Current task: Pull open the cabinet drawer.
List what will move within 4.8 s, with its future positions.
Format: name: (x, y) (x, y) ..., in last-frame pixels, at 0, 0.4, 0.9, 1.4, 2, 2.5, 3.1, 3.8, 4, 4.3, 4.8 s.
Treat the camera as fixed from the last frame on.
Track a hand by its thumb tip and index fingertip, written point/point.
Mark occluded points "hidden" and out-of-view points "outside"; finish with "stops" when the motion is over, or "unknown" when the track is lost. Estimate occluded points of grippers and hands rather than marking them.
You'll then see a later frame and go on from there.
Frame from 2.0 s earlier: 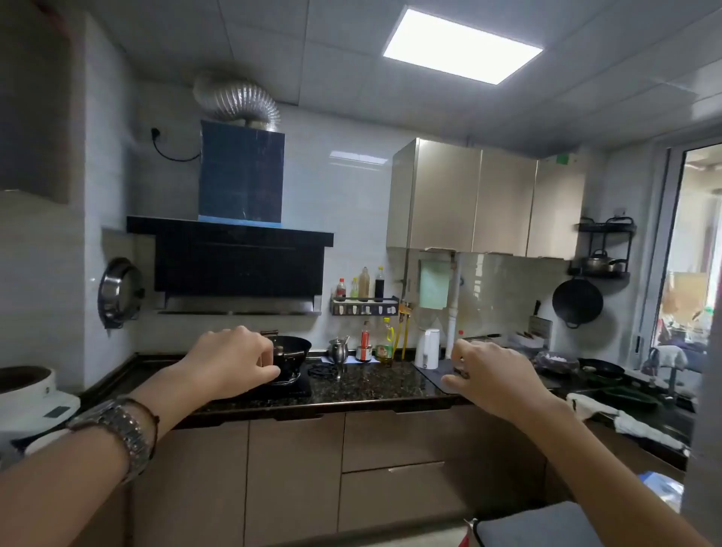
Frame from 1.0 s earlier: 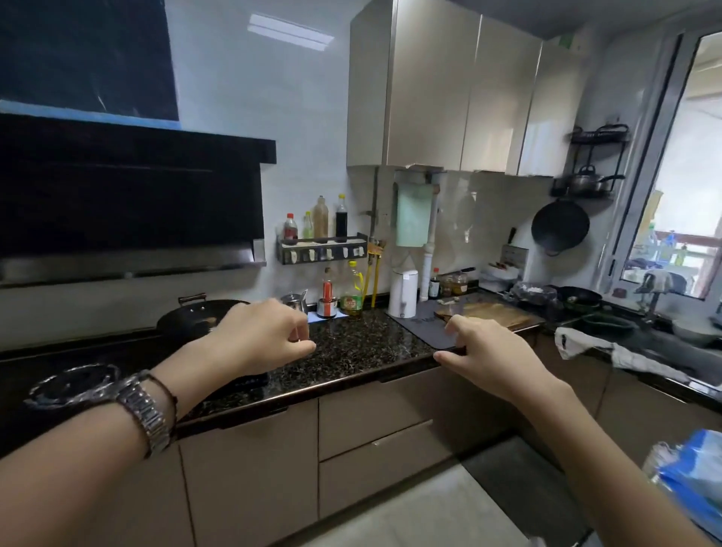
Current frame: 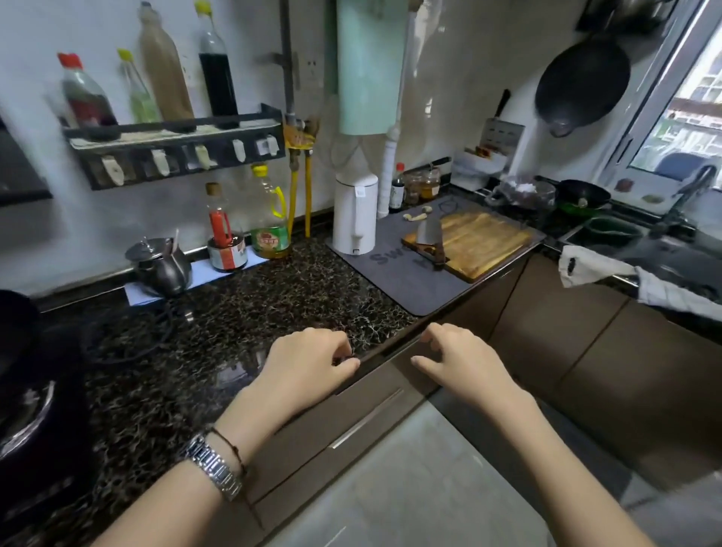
cabinet drawer with wire dish rack: (355, 404) (355, 404) (355, 404) (355, 404) (355, 404) (369, 390) (373, 393) (387, 416) (392, 418) (395, 421) (399, 428)
left hand: (362, 353)/(352, 349) (370, 323)/(362, 324) (401, 336)/(391, 335) (396, 364)/(376, 343) (387, 375)/(374, 343) (384, 376)/(373, 343) (386, 376)/(375, 340) (416, 403)/(378, 353) (424, 410)/(385, 367) (429, 416)/(413, 412) (440, 432)/(432, 427)
right hand: (410, 354)/(425, 340) (406, 320)/(416, 315) (424, 344)/(423, 338) (396, 349)/(405, 339) (387, 347)/(406, 342) (394, 348)/(406, 349) (403, 359)/(412, 356) (439, 389)/(438, 382) (434, 393)/(453, 379) (445, 400)/(445, 386) (462, 412)/(458, 401)

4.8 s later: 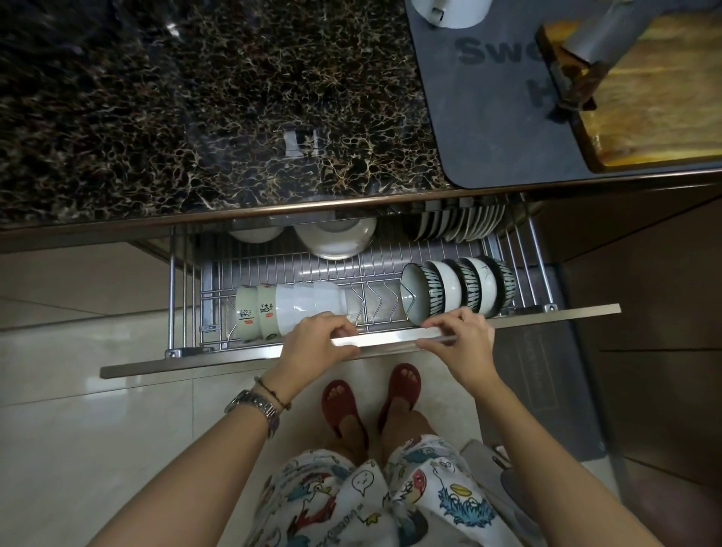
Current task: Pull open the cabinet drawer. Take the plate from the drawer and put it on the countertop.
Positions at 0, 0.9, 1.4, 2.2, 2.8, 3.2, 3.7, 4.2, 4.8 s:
cabinet drawer with wire dish rack: (361, 299) (368, 325) (364, 318) (365, 330) stops
blue and white striped plate: (413, 224) (413, 224) (413, 224) (413, 224) (426, 240) (422, 245) (421, 258) (425, 286) (445, 273)
left hand: (360, 348)/(356, 336) (370, 408)/(364, 397) (376, 407)/(357, 399) (449, 275)/(430, 266) (434, 263)/(431, 255) (429, 259)/(425, 255) (440, 279)/(437, 279) (490, 294)/(464, 292) (407, 313)/(388, 281)
right hand: (413, 341)/(420, 326) (424, 394)/(432, 376) (434, 398)/(431, 385) (508, 265)/(499, 251) (470, 256)/(462, 240) (457, 255)/(448, 237) (433, 262)/(427, 244) (456, 269)/(444, 246) (499, 239)/(487, 211)

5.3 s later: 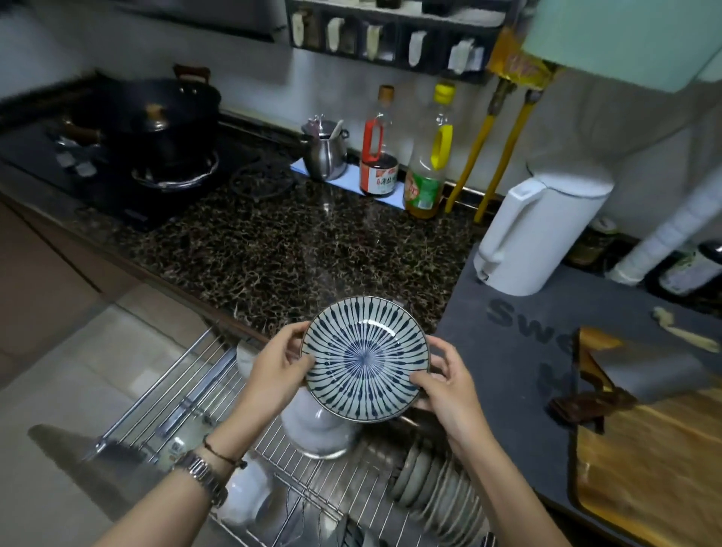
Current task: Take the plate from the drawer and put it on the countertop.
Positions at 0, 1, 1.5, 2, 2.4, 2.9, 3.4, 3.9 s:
blue and white striped plate: (365, 359) (362, 303) stops
blue and white striped plate: (404, 469) (404, 469) (404, 469) (404, 469) (404, 469) (407, 459) (401, 456) (384, 450)
left hand: (312, 359)/(315, 327) (326, 294)/(330, 272) (324, 288)/(319, 271) (323, 404)/(324, 384) (374, 482)/(374, 471) (400, 490)/(402, 471) (400, 481)/(400, 471) (382, 491)/(382, 480)
right hand: (411, 372)/(417, 338) (389, 314)/(403, 294) (391, 322)/(408, 310) (422, 427)/(426, 395) (422, 509)/(426, 474) (414, 515)/(421, 483) (410, 501)/(421, 468) (393, 477)/(408, 447)

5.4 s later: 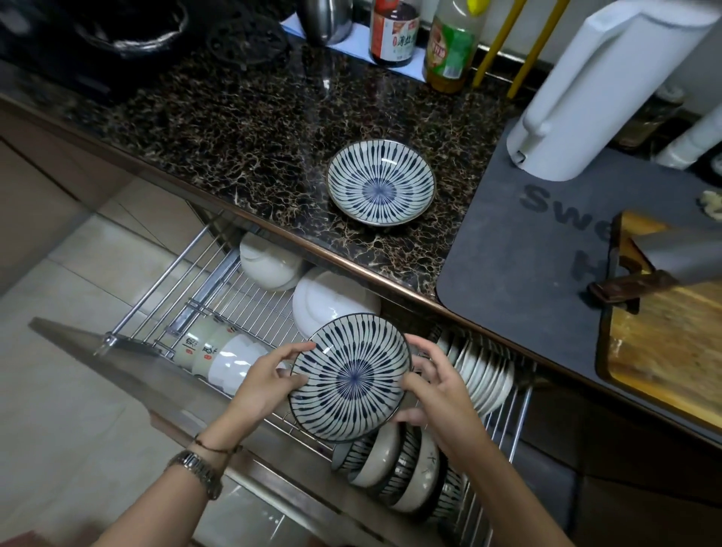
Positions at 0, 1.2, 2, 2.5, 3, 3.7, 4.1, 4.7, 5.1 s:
blue and white striped plate: (350, 377) (213, 127) (236, 70) (250, 91) (257, 103) (260, 104) (260, 98) stops
left hand: (304, 380)/(316, 347) (153, 110)/(171, 63) (186, 56)/(201, 19) (213, 76)/(224, 48) (223, 90)/(232, 58) (224, 78)/(234, 64) (194, 61)/(203, 54) (249, 249)/(254, 240) (378, 356)/(378, 352)
right hand: (395, 379)/(398, 341) (259, 143)/(282, 101) (270, 70)/(283, 44) (278, 98)/(286, 74) (285, 109)/(292, 79) (279, 102)/(299, 90) (273, 117)/(289, 102) (318, 299)/(331, 277) (420, 378)/(433, 360)

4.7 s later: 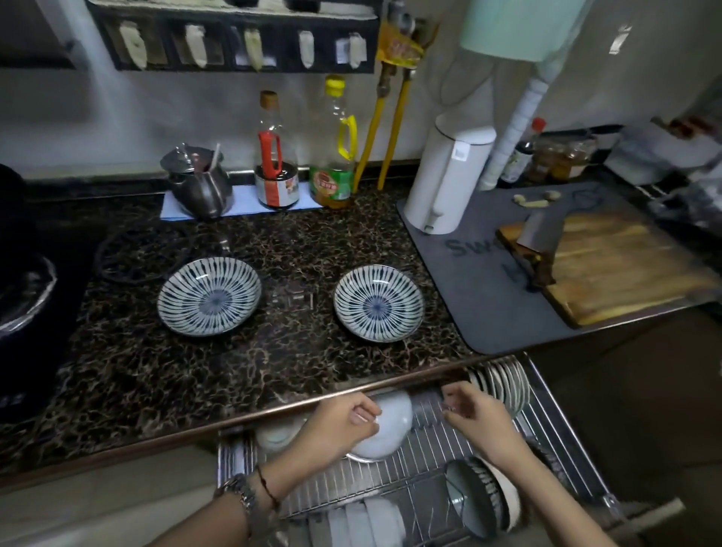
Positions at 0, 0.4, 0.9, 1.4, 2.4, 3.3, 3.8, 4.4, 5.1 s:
blue and white striped plate: hidden (484, 388) (477, 387) (477, 387) (473, 405) (451, 464) (444, 423) (307, 359) (314, 243)
left hand: (378, 427)/(382, 417) (478, 421)/(477, 418) (486, 404)/(471, 392) (479, 399)/(471, 388) (490, 442)/(491, 421) (410, 488)/(404, 451) (392, 435)/(388, 397) (257, 371)/(252, 338) (276, 248)/(271, 227)
right hand: (445, 419)/(439, 396) (518, 411)/(512, 392) (516, 410)/(513, 393) (515, 407)/(509, 388) (480, 409)/(480, 392) (486, 451)/(475, 429) (489, 417)/(476, 391) (357, 352)/(352, 328) (349, 236)/(347, 225)

